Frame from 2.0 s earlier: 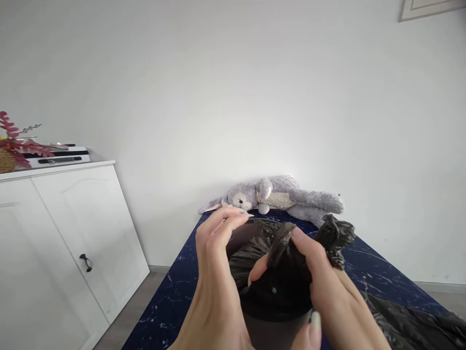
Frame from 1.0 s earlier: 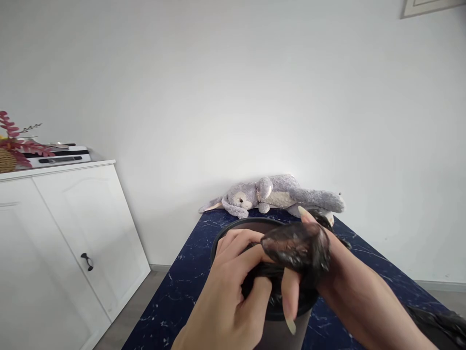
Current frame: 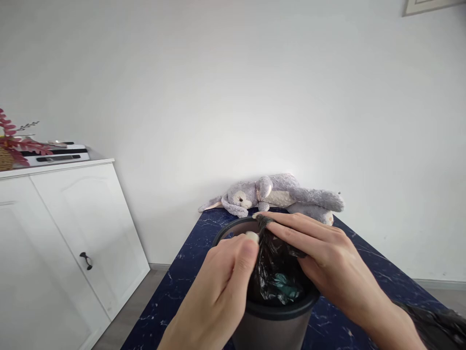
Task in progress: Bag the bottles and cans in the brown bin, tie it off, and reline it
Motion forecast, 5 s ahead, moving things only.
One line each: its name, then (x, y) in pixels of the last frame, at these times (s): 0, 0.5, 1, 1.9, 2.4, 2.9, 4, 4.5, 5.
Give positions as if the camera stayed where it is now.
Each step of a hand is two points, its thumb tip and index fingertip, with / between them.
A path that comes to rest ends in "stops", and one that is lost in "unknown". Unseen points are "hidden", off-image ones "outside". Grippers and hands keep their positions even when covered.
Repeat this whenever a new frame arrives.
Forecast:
filled black trash bag: (277, 272) (262, 274) (260, 274) (252, 266) (250, 273) (251, 276) (254, 250) hidden hidden
left hand: (261, 243)/(272, 251) (247, 226)/(254, 222) (250, 225)/(239, 216) (221, 208)/(209, 204) (246, 219)/(234, 212) (252, 222)/(241, 217) (226, 212)/(228, 211) (224, 223)/(235, 221) (230, 223)/(237, 219)
right hand: (309, 243)/(261, 230) (293, 251)/(248, 248) (286, 256)/(248, 259) (281, 242)/(283, 273) (264, 262)/(261, 253) (259, 259)/(262, 289) (281, 222)/(258, 215) unknown

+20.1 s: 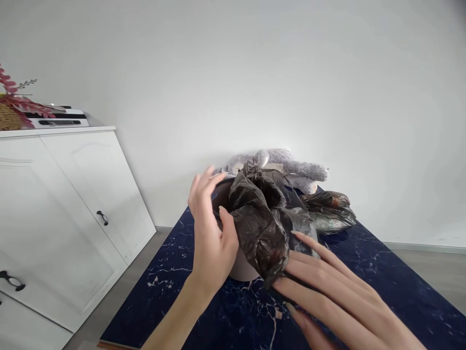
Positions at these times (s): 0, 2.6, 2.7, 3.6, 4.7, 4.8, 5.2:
brown plastic bin: (244, 243) (278, 247) (311, 260) (371, 246) stops
empty black bin liner: (264, 222) (272, 236) (304, 240) (355, 218) stops
left hand: (225, 206)/(230, 177) (216, 224)/(217, 228) (217, 225)/(218, 229) (224, 230)/(224, 233) (228, 230)/(228, 221) stops
right hand: (296, 301)/(272, 290) (287, 251)/(285, 243) (320, 263)/(312, 249) (348, 272)/(354, 233) (263, 238)/(262, 227) stops

